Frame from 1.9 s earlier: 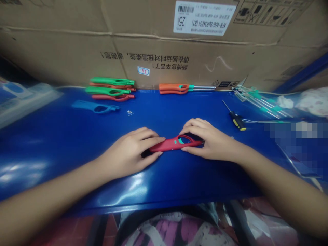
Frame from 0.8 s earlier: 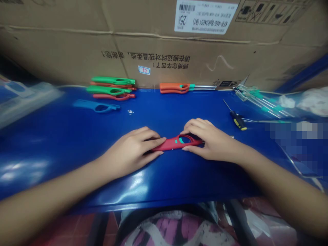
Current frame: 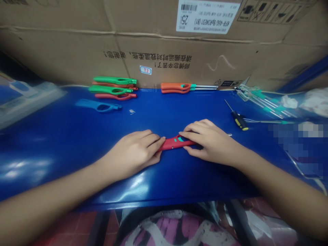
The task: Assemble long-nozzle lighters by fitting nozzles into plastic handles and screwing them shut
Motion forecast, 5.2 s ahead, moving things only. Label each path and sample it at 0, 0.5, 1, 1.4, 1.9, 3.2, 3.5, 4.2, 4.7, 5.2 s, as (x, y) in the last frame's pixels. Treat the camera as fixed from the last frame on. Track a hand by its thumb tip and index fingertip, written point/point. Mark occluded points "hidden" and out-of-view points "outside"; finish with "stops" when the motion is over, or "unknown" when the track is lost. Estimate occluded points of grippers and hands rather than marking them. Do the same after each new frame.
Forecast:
red long-nozzle lighter: (178, 142) (179, 140) (178, 145) (181, 142) (182, 132) (179, 143) (178, 140) (177, 135) (172, 131) (173, 136)
left hand: (162, 151)/(166, 140) (162, 149)/(166, 140) (166, 153)/(170, 144) (165, 151)/(172, 142) (160, 143)/(164, 134) (165, 153)/(170, 142) (164, 150)/(170, 140) (161, 144)/(164, 135) (158, 138)/(160, 131) (160, 143)/(165, 134)
right hand: (186, 146)/(180, 137) (187, 142)/(184, 141) (181, 148)/(179, 143) (183, 143)/(183, 141) (193, 134)/(196, 131) (184, 145)/(178, 142) (185, 143)/(180, 134) (190, 138)/(191, 137) (196, 131)/(199, 124) (191, 137)/(188, 134)

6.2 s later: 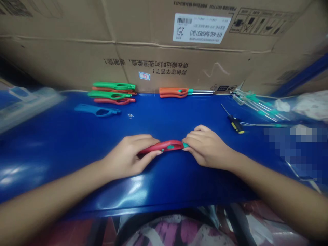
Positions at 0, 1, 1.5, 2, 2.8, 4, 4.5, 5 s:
red long-nozzle lighter: (169, 146) (170, 141) (175, 140) (176, 140) (167, 147) (186, 149) stops
black and yellow screwdriver: (233, 122) (233, 122) (233, 122) (230, 119) (142, 129) (195, 119) (196, 121) (198, 127)
small silver screw: hidden hidden hidden hidden hidden (162, 147) (163, 148) (168, 162)
left hand: (159, 153)/(163, 148) (160, 149)/(162, 139) (161, 147)/(163, 134) (156, 149)/(160, 137) (163, 159)/(167, 146) (169, 160)/(170, 148) (164, 151)/(166, 153) (170, 162)/(172, 164)
right hand: (184, 147)/(184, 147) (189, 138)/(186, 136) (191, 138)/(193, 135) (230, 123)/(232, 124) (153, 128)/(148, 124) (217, 94)/(200, 112) (221, 95)/(201, 113) (204, 121)/(201, 108)

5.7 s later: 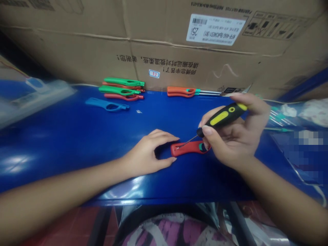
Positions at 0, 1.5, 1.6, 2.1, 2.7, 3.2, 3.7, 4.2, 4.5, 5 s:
red long-nozzle lighter: (194, 147) (192, 147) (192, 147) (191, 147) (198, 145) (201, 142) (201, 141) (200, 141) (194, 143) (201, 141)
black and yellow screwdriver: (216, 121) (209, 130) (208, 130) (199, 130) (201, 120) (205, 121) (208, 121) (204, 121) (218, 132) (205, 117)
left hand: (176, 158)/(182, 141) (176, 157)/(183, 144) (176, 157)/(183, 144) (176, 158)/(182, 146) (180, 155)/(187, 144) (185, 155)/(192, 142) (185, 154)/(192, 143) stops
right hand: (203, 130)/(227, 105) (192, 143)/(219, 114) (192, 143)/(217, 114) (193, 146)/(205, 111) (197, 121)/(190, 100) (207, 118)/(200, 96) (209, 117)/(201, 103) (207, 122)/(199, 104) (205, 133)/(203, 116) (215, 116)/(199, 96)

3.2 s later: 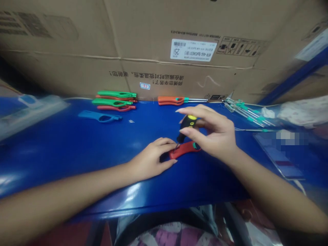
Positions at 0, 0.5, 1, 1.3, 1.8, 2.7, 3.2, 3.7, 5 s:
black and yellow screwdriver: (186, 128) (188, 128) (185, 129) (194, 137) (186, 125) (189, 133) (185, 131) (186, 126) (184, 135)
right hand: (187, 125)/(179, 107) (189, 125)/(181, 114) (187, 129)/(180, 114) (185, 139)/(181, 124) (194, 124)/(179, 107) (186, 135)/(179, 121) (190, 129)/(176, 119) (185, 128)/(179, 113) (189, 137)/(175, 123)

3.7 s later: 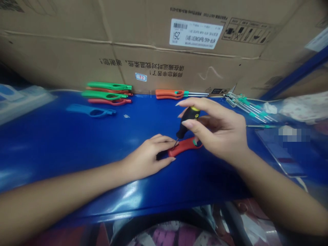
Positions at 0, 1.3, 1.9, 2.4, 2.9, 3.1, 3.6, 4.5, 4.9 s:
red long-nozzle lighter: (189, 144) (187, 146) (185, 146) (180, 151) (184, 149) (190, 146) (189, 148) (179, 111) (179, 107)
black and yellow screwdriver: (187, 122) (186, 133) (186, 132) (183, 143) (189, 134) (186, 142) (202, 126) (220, 117) (220, 115)
left hand: (175, 158)/(181, 147) (175, 158)/(180, 150) (175, 158)/(180, 151) (174, 157)/(179, 153) (175, 157)/(179, 153) (176, 156)/(180, 153) (171, 155)/(179, 148) (163, 115)/(164, 109) unknown
right hand: (186, 124)/(179, 105) (192, 135)/(175, 118) (185, 137)/(176, 122) (182, 146)/(172, 138) (187, 142)/(172, 126) (178, 150)/(169, 136) (192, 133)/(196, 117) (216, 119)/(216, 116) (218, 117)/(216, 113)

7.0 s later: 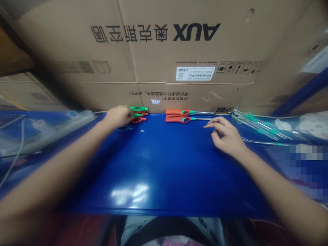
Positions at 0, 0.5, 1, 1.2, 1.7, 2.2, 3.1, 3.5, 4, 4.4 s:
green plastic handle half: (133, 115) (164, 146) (177, 146) (176, 143) (179, 136) (176, 162) (176, 161) (176, 161) (177, 160) (180, 160)
green plastic handle half: hidden (164, 148) (177, 148) (175, 147) (175, 146) (176, 145) (177, 147) (177, 147) (178, 147) (180, 147)
left hand: (133, 119)/(132, 120) (168, 151)/(167, 151) (169, 150)/(172, 139) (169, 151)/(170, 136) (167, 149)/(169, 137) (168, 151)/(172, 139) (165, 158)/(176, 150) (165, 158)/(175, 150) (171, 166)/(177, 151) (172, 169)/(179, 155)
right hand: (215, 131)/(205, 129) (189, 155)/(181, 149) (190, 154)/(191, 152) (190, 145)/(189, 145) (194, 137)/(195, 144) (188, 158)/(192, 154) (187, 155)/(187, 154) (187, 156)/(186, 154) (189, 149)/(186, 147) (240, 123)/(244, 121)

